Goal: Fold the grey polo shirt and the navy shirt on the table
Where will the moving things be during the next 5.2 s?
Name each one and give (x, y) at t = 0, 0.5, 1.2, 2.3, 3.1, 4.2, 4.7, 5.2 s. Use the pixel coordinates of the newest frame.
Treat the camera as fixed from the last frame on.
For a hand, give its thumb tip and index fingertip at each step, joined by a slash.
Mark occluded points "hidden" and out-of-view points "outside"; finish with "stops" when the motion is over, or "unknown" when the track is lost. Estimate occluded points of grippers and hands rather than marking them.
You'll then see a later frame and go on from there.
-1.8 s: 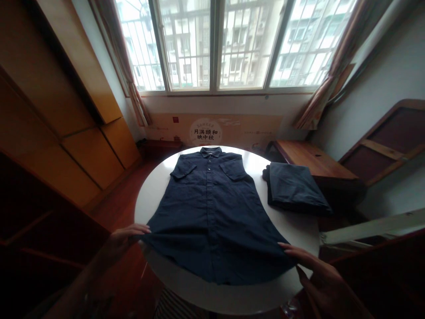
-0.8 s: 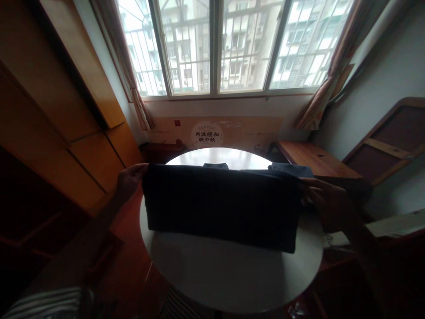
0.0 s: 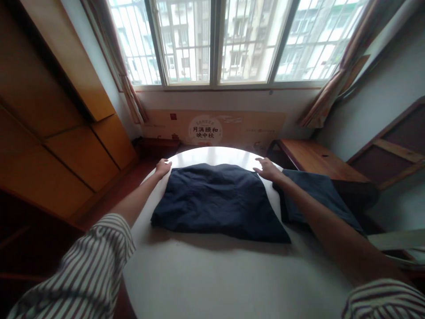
navy button-up shirt: (216, 200) (214, 201) (214, 226) (214, 216) (214, 217) (213, 223) stops
right hand: (251, 165)/(250, 161) (280, 241)/(264, 235) (260, 253)/(252, 248) (243, 189)/(249, 181) (250, 196)/(257, 188) (263, 268)/(270, 238) stops

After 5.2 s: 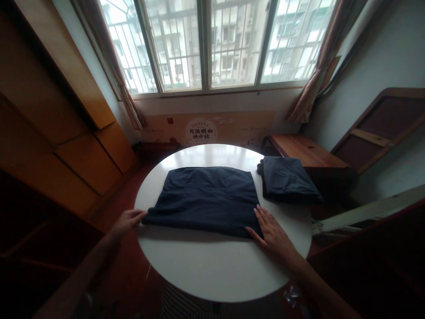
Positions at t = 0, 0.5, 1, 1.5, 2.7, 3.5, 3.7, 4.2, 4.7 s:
navy button-up shirt: (206, 200) (207, 198) (207, 198) (207, 198) (206, 208) (196, 196) (199, 181) (212, 203) (212, 205)
left hand: (149, 214)/(149, 217) (187, 199)/(193, 196) (181, 197)/(183, 189) (211, 232)/(220, 214) (202, 228)/(193, 211) (160, 199)/(158, 194) (131, 189)/(126, 180) (185, 190)/(175, 180) (182, 202)/(176, 189)
right hand: (247, 230)/(252, 207) (222, 208)/(223, 196) (232, 195)/(237, 185) (242, 197)/(246, 188) (202, 174)/(208, 169) (230, 151)/(231, 140) (258, 143)/(258, 135) (235, 177)/(239, 169) (238, 181)/(241, 168)

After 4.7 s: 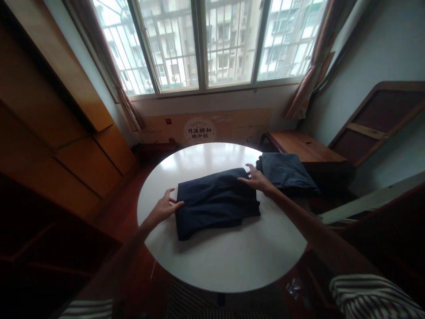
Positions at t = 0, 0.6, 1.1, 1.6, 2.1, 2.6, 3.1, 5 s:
navy button-up shirt: (214, 202) (215, 203) (215, 203) (215, 203) (216, 204) (216, 199) (216, 204) (218, 225)
left hand: (184, 200)/(177, 188) (207, 217)/(206, 199) (193, 181)/(194, 176) (208, 189)/(209, 180) (216, 197)/(217, 187) (234, 224)/(238, 222) (213, 198)/(216, 192) (185, 216)/(173, 206)
right hand: (238, 178)/(241, 165) (231, 174)/(234, 170) (208, 207)/(207, 193) (220, 197)/(216, 187) (245, 182)/(246, 177) (248, 184)/(247, 183) (232, 185)/(228, 180) unknown

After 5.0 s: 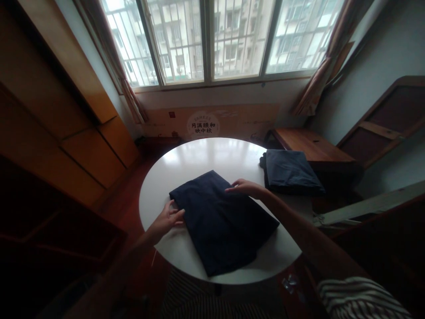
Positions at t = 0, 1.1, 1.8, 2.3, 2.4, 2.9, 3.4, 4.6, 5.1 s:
navy button-up shirt: (218, 220) (226, 224) (233, 218) (224, 194) (226, 194) (228, 194) (228, 197) (223, 204) (224, 204)
left hand: (185, 209)/(174, 199) (203, 218)/(194, 196) (195, 191)/(186, 171) (198, 187)/(191, 179) (198, 187)/(191, 179) (198, 195)/(193, 185) (215, 204)/(216, 189) (204, 222)/(204, 217) (201, 186)/(200, 185)

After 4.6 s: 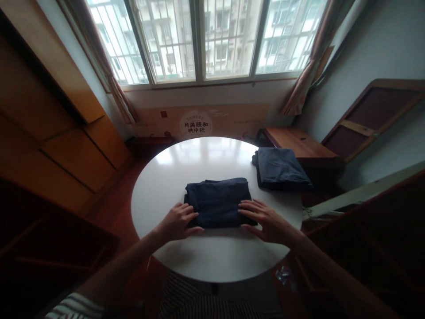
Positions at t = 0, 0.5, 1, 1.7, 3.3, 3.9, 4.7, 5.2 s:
navy button-up shirt: (218, 203) (219, 203) (218, 204) (225, 211) (274, 167) (282, 171) stops
left hand: (200, 222)/(199, 217) (195, 186)/(194, 185) (217, 206)/(216, 191) (192, 204)/(200, 196) unknown
right hand: (245, 222)/(237, 211) (237, 182)/(238, 182) (217, 197)/(215, 186) (239, 204)/(247, 206) (260, 155)/(263, 147) (238, 167)/(236, 167) (221, 193)/(223, 174) (221, 202)/(221, 178)

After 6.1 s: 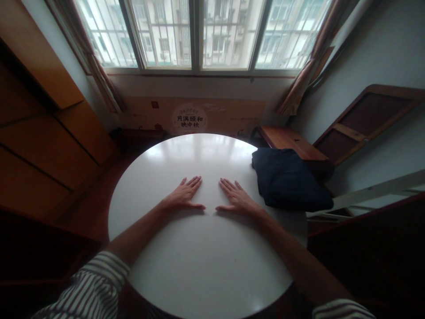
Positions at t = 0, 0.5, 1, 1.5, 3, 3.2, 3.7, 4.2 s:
navy button-up shirt: (288, 178) (288, 178) (288, 178) (288, 178) (216, 204) (217, 207) (180, 112) (162, 164)

